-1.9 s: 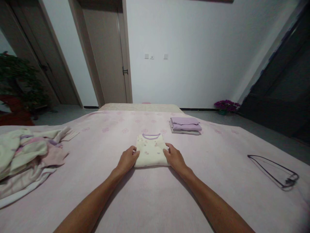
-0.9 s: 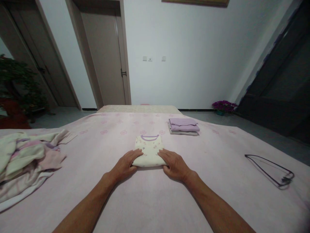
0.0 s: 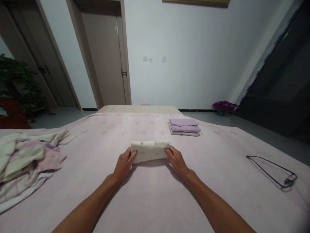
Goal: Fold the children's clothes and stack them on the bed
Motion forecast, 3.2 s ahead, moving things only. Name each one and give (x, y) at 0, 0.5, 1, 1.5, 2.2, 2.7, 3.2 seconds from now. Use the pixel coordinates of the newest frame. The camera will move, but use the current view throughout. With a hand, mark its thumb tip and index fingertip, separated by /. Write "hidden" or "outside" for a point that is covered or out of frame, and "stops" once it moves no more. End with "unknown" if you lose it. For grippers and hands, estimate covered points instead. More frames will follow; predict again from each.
cream patterned child's shirt with purple collar: (150, 151) (148, 148) (148, 148) (152, 139) (154, 158) (153, 158) (149, 158)
left hand: (136, 151)/(137, 154) (137, 145)/(132, 139) (138, 149)/(133, 152) (138, 148)/(138, 142) (137, 152)/(140, 152) (138, 156)/(140, 155) (137, 170)/(142, 160)
right hand: (166, 149)/(163, 151) (161, 144)/(162, 140) (161, 146)/(163, 148) (164, 144)/(164, 137) (170, 153)/(164, 152) (169, 155)/(162, 154) (159, 160)/(158, 157)

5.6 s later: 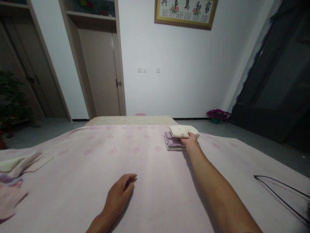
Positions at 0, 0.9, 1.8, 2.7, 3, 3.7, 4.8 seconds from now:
cream patterned child's shirt with purple collar: (11, 165) (11, 165) (11, 165) (11, 165) (11, 165) hidden (123, 179)
left hand: (132, 184)/(135, 177) (131, 186)/(136, 183) (130, 185)/(136, 184) (81, 169)/(85, 159) outside unknown
right hand: (187, 132)/(186, 126) (178, 146)/(176, 143) (177, 135)/(178, 132) (156, 186)/(156, 174) (157, 186)/(156, 173) (157, 186)/(156, 174) (160, 184)/(155, 174)

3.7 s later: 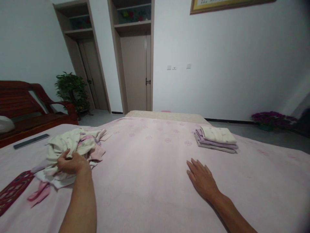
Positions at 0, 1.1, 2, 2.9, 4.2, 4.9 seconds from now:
cream patterned child's shirt with purple collar: hidden (162, 159) (176, 168) (183, 174) (178, 176) (180, 180)
right hand: (189, 172)/(188, 163) (194, 170)/(188, 162) (211, 164)/(209, 158) (208, 163)/(207, 156) (203, 164)/(196, 159) (204, 168)/(199, 165)

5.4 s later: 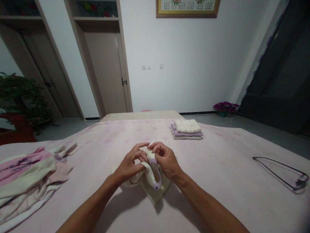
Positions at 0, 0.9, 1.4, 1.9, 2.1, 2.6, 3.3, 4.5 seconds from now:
cream patterned child's shirt with purple collar: (153, 178) (155, 170) (138, 155) (148, 177) (150, 179) (151, 177) (152, 182) (155, 183)
left hand: (146, 166)/(146, 165) (144, 146)/(143, 145) (89, 121)/(88, 119) (113, 130)/(111, 136) (126, 144)/(124, 147) (141, 149)/(145, 147) (168, 160)/(165, 148) (168, 160)/(165, 149)
right hand: (152, 154)/(154, 154) (164, 151)/(161, 146) (194, 126)/(188, 123) unknown

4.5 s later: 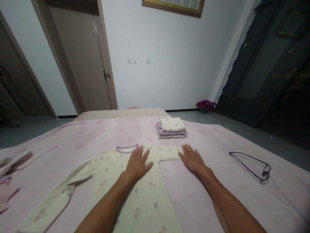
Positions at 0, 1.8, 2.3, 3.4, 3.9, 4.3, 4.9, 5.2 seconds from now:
cream patterned child's shirt with purple collar: (136, 191) (129, 196) (130, 197) (128, 198) (125, 200) stops
left hand: (152, 163)/(148, 150) (48, 177)/(52, 174) (74, 184)/(77, 185) (35, 184)/(35, 183) (54, 182)/(57, 178) (69, 181)/(67, 187) (95, 175)/(98, 165) (88, 170)/(89, 165)
right hand: (180, 153)/(183, 147) (172, 155)/(173, 148) stops

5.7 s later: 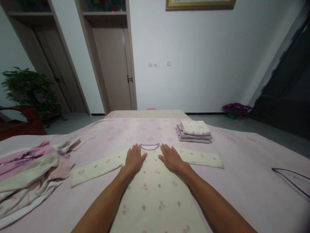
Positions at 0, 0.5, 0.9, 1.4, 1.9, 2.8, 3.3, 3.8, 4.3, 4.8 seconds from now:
cream patterned child's shirt with purple collar: (154, 189) (154, 189) (154, 189) (154, 189) (154, 189) (153, 185) (151, 179) stops
left hand: (145, 153)/(140, 146) (141, 153)/(139, 146) (144, 171)/(142, 160) (146, 207)/(145, 186) (133, 230)/(138, 199) (126, 149)/(124, 150) (129, 144)/(126, 149) (142, 147)/(140, 142) (145, 153)/(142, 145) (145, 152)/(142, 145)
right hand: (159, 155)/(161, 147) (161, 151)/(165, 143) (157, 168)/(161, 156) (150, 194)/(153, 175) (172, 197)/(173, 177) (167, 143)/(168, 145) (166, 141)/(167, 143) (157, 144)/(158, 140) (191, 147)/(192, 146) (207, 147)/(208, 148)

